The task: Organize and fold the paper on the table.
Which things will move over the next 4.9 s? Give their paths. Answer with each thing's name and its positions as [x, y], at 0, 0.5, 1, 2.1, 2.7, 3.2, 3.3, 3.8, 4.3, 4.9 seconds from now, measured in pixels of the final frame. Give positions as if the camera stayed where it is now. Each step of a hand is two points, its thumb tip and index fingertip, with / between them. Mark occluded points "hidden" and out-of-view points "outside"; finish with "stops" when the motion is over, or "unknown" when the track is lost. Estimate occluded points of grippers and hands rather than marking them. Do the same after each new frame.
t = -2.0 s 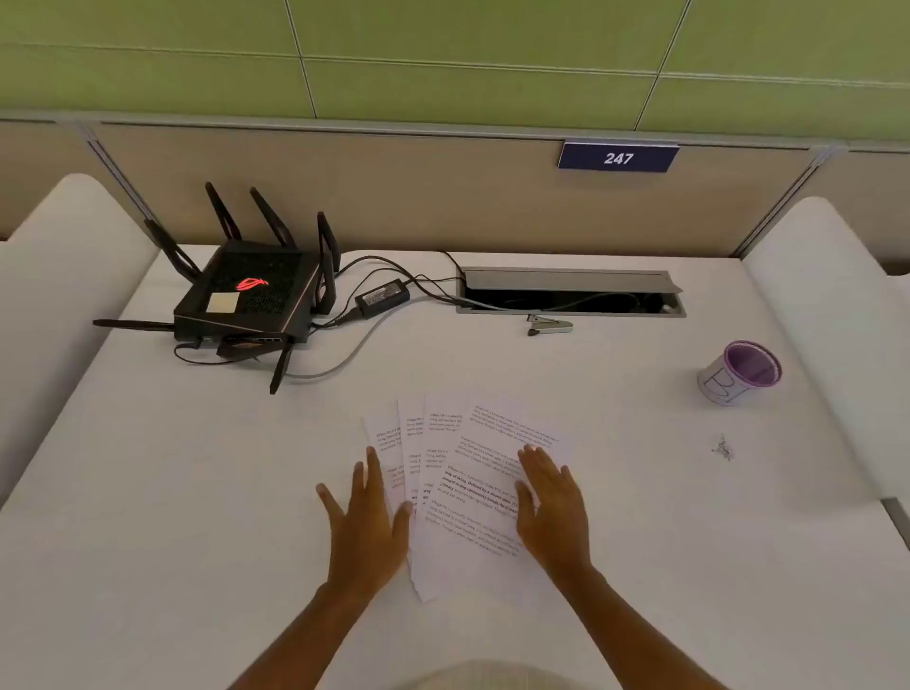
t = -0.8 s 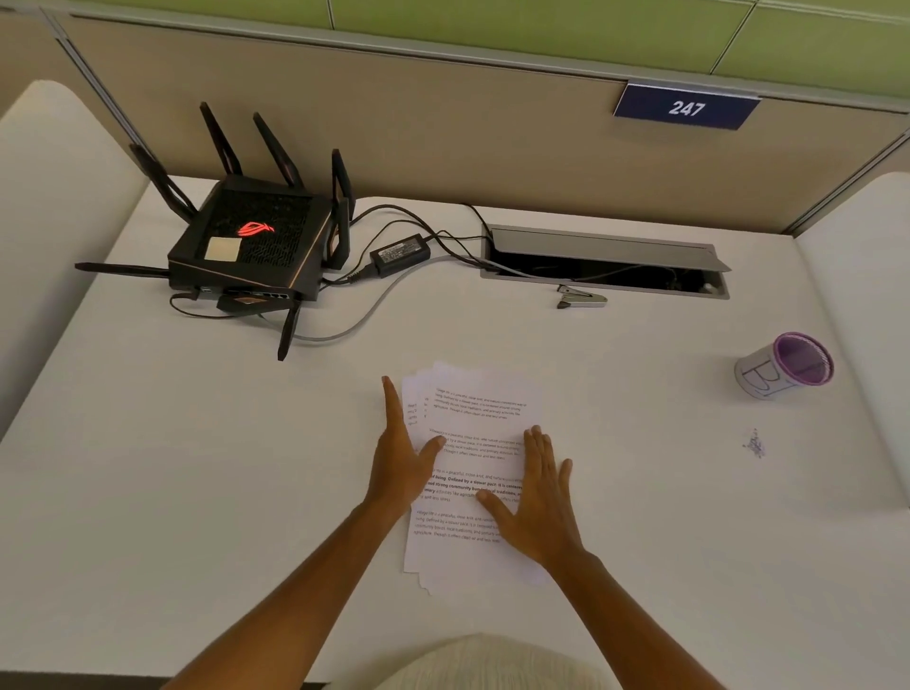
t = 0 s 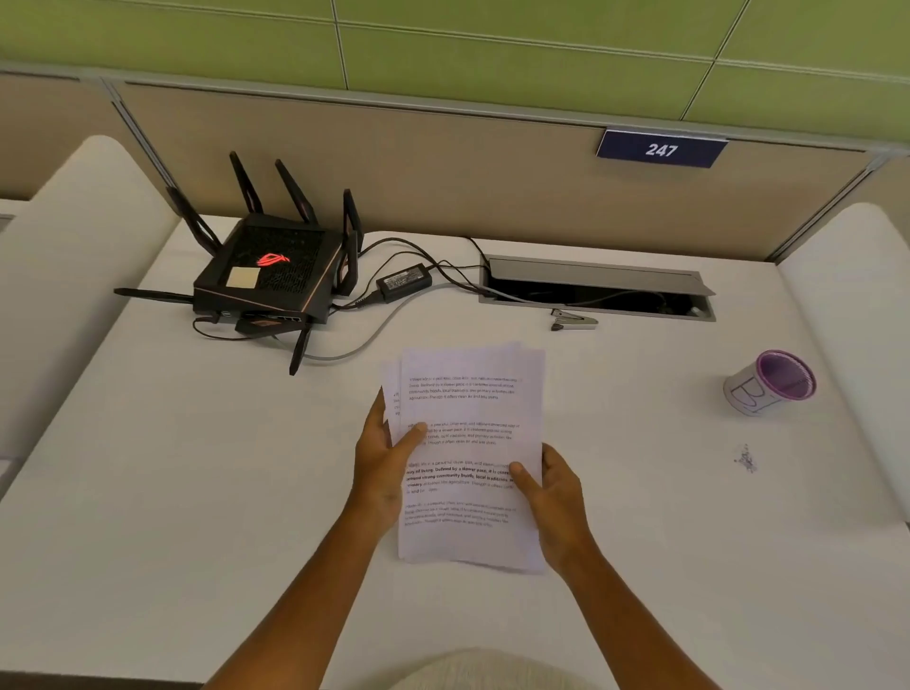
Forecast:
stack of printed paper sheets: [468, 458] [485, 439] [505, 399] [461, 420] [462, 446] [493, 433] [491, 445] [494, 456] [468, 447] [500, 450]
left hand: [428, 427]/[405, 394] [431, 428]/[414, 393] [441, 410]/[425, 380] [424, 440]/[422, 433] [386, 452]/[376, 429] [411, 441]/[396, 422] [414, 454]/[403, 434] [421, 466]/[413, 452] [401, 462]/[395, 450] [411, 467]/[409, 440]
right hand: [511, 464]/[519, 444] [529, 443]/[547, 423] [547, 424]/[566, 409] [531, 486]/[533, 470] [536, 483]/[543, 466] [572, 466]/[577, 450] [565, 472]/[570, 455] [559, 482]/[564, 466] [572, 468]/[564, 451] [549, 461]/[548, 443]

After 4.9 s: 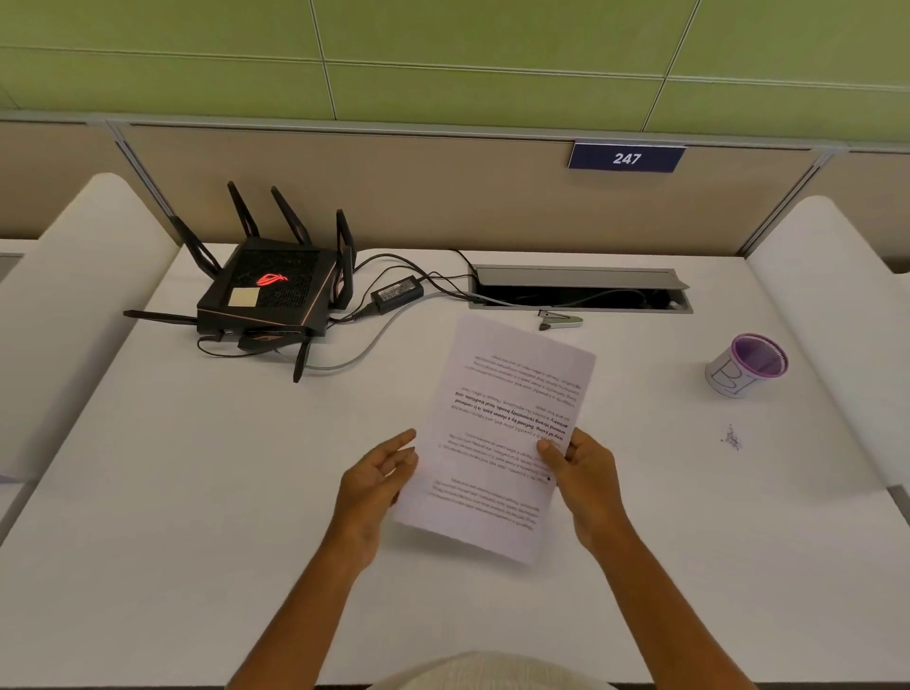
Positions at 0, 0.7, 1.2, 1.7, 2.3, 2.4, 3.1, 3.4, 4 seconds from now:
stack of printed paper sheets: [498, 437] [501, 434] [497, 430] [448, 422] [483, 449] [482, 446] [484, 463] [483, 474] [496, 510]
left hand: [416, 456]/[413, 432] [469, 438]/[460, 421] [466, 443]/[457, 432] [435, 440]/[422, 423] [403, 448]/[392, 432] [408, 448]/[396, 434] [409, 478]/[403, 464] [404, 481]/[396, 466] [457, 451]/[463, 442]
right hand: [544, 443]/[542, 427] [535, 445]/[532, 435] [536, 455]/[531, 441] [533, 473]/[531, 457] [570, 449]/[565, 435] [571, 447]/[566, 433] [560, 474]/[557, 465] [564, 456]/[558, 450] [532, 430]/[532, 437]

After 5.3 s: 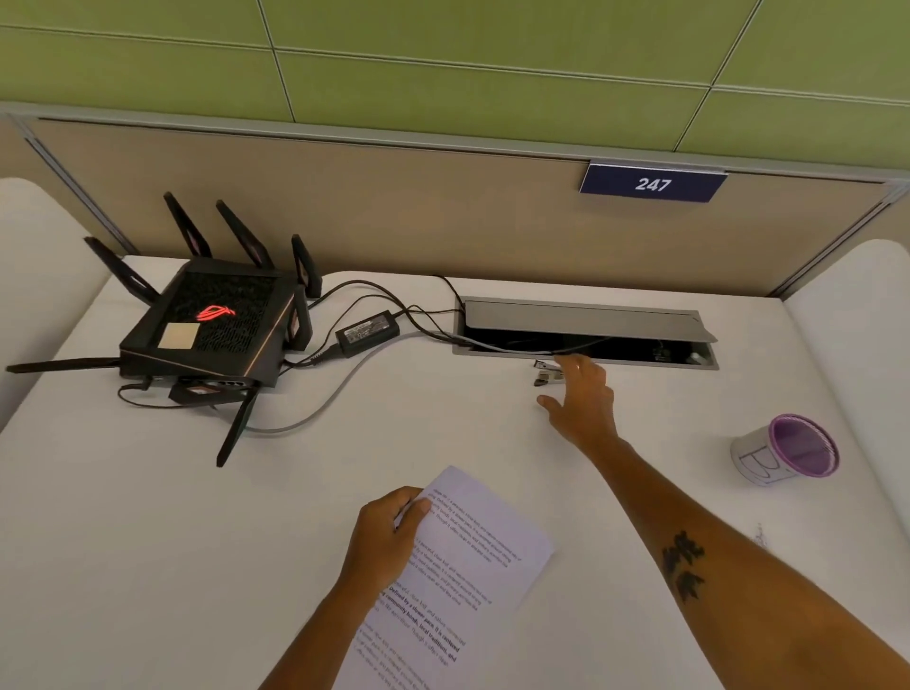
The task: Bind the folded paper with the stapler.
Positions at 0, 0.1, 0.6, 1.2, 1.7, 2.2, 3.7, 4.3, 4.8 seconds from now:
stack of printed paper sheets: [434, 590] [435, 581] [429, 582] [395, 654] outside outside outside outside [430, 676]
small metal stapler: [555, 374] [555, 374] [542, 391] [492, 496] [469, 549] [463, 564] [445, 551] [501, 500] [473, 616]
left hand: [419, 499]/[431, 505] [422, 492]/[431, 498] [426, 492]/[437, 489] [416, 534]/[421, 543] [410, 572]/[413, 582] [413, 583]/[412, 592] [455, 572]/[439, 567] [418, 551]/[416, 546] [411, 542]/[425, 530]
right hand: [539, 399]/[557, 363] [535, 389]/[552, 354] [531, 400]/[537, 382] [480, 515]/[472, 491] [450, 580]/[444, 541] [444, 596]/[439, 559] [450, 557]/[438, 552] [482, 529]/[486, 488] [437, 608]/[440, 598]

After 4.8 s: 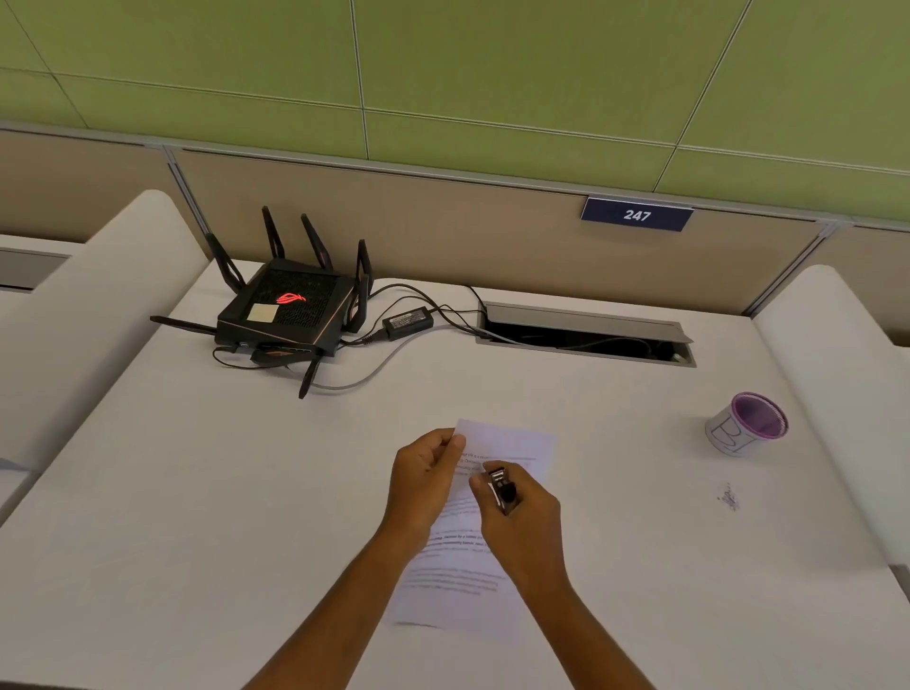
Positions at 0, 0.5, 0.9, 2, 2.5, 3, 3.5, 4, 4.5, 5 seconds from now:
stack of printed paper sheets: [469, 529] [496, 509] [505, 482] [477, 525] [467, 483] [450, 420] [447, 403] stops
small metal stapler: [502, 488] [539, 487] [566, 482] [580, 534] [563, 491] [524, 430] [509, 409] [506, 412] [562, 396] [597, 376]
left hand: [457, 438]/[466, 434] [485, 458]/[494, 428] [539, 539]/[485, 443] [437, 500]/[439, 461] [428, 470]/[413, 430] [418, 412]/[408, 383] [416, 400]/[409, 373] [415, 406]/[401, 375] [416, 414]/[403, 385] [450, 435]/[432, 399]
right hand: [476, 480]/[479, 471] [508, 471]/[502, 464] [525, 472]/[520, 481] [543, 524]/[549, 511] [529, 485]/[531, 481] [499, 425]/[503, 425] [491, 405]/[498, 408] [491, 409]/[500, 406] [555, 398]/[556, 391] [613, 388]/[596, 362]

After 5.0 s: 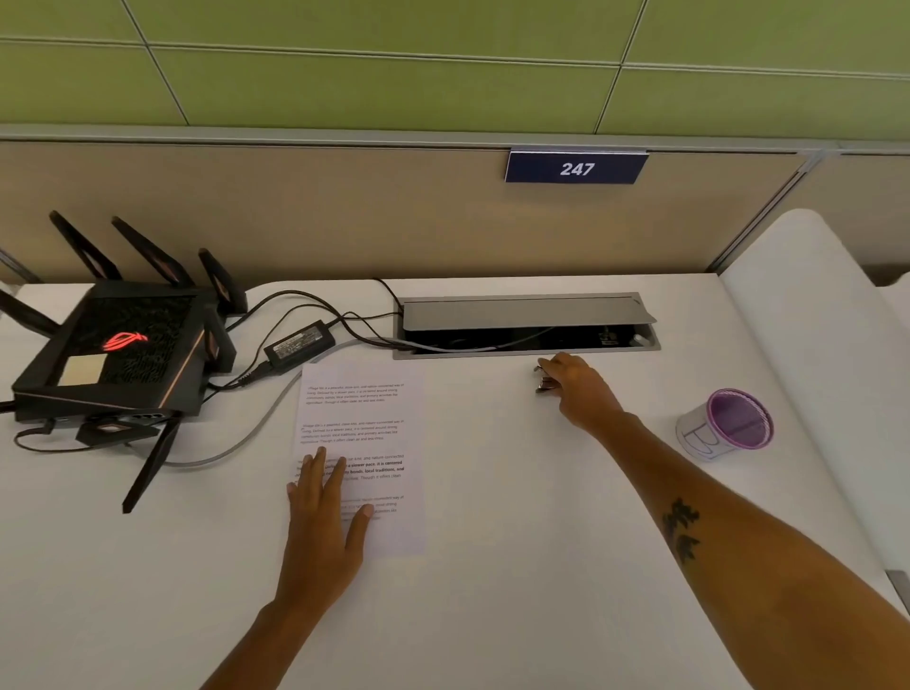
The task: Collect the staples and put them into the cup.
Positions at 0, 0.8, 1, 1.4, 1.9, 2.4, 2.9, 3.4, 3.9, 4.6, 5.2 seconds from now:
small pile of loose staples: [709, 518] [709, 518] [709, 518] [709, 518] [709, 518] [709, 518] [707, 519] [705, 519] [742, 518] [785, 430] [781, 425]
left hand: [365, 505]/[339, 457] [410, 519]/[378, 464] [430, 535]/[401, 476] [521, 588]/[492, 514] [620, 610]/[565, 526] [652, 634]/[580, 518] stops
right hand: [569, 397]/[546, 365] [549, 451]/[570, 409] [566, 493]/[588, 448] [650, 556]/[676, 509] [728, 572]/[764, 530] [698, 542]/[736, 503] [706, 533]/[696, 507] [713, 553]/[706, 547] [733, 516]/[738, 505] [776, 428]/[772, 423] [775, 421]/[767, 414]

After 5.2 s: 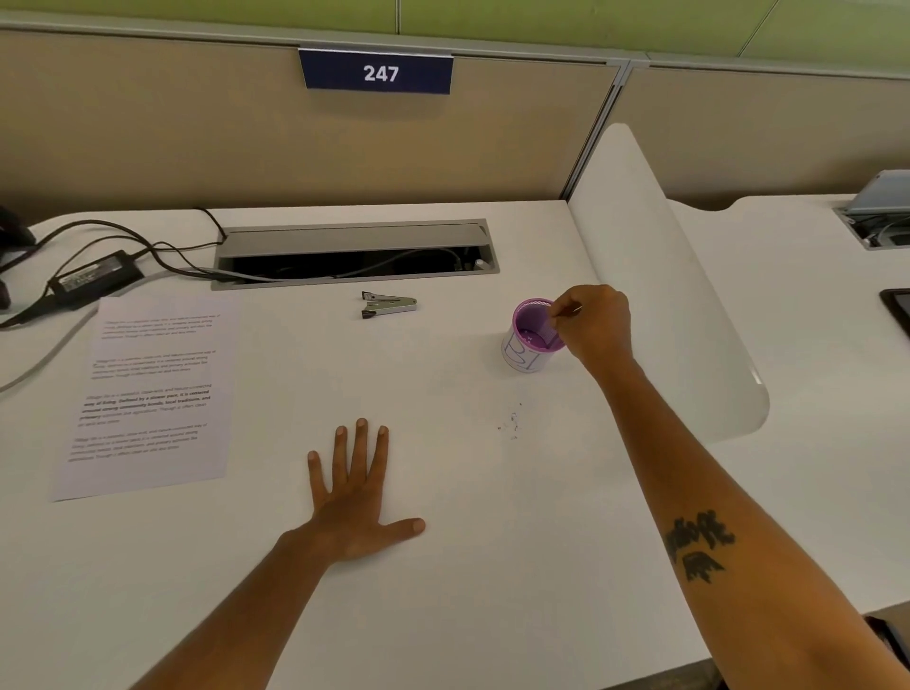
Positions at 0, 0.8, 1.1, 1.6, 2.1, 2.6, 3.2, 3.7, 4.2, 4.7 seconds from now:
small pile of loose staples: [550, 317] [505, 422] [505, 422] [505, 422] [505, 422] [505, 422] [500, 419] [497, 417] [508, 410] [552, 325]
right hand: [561, 319]/[554, 313] [521, 415]/[532, 391] [512, 437]/[518, 390] [480, 465]/[532, 425] [475, 467]/[494, 419] [476, 461]/[525, 424] [505, 428]/[494, 408] [518, 431]/[500, 426] [526, 430]/[509, 414] [555, 329]/[558, 319]

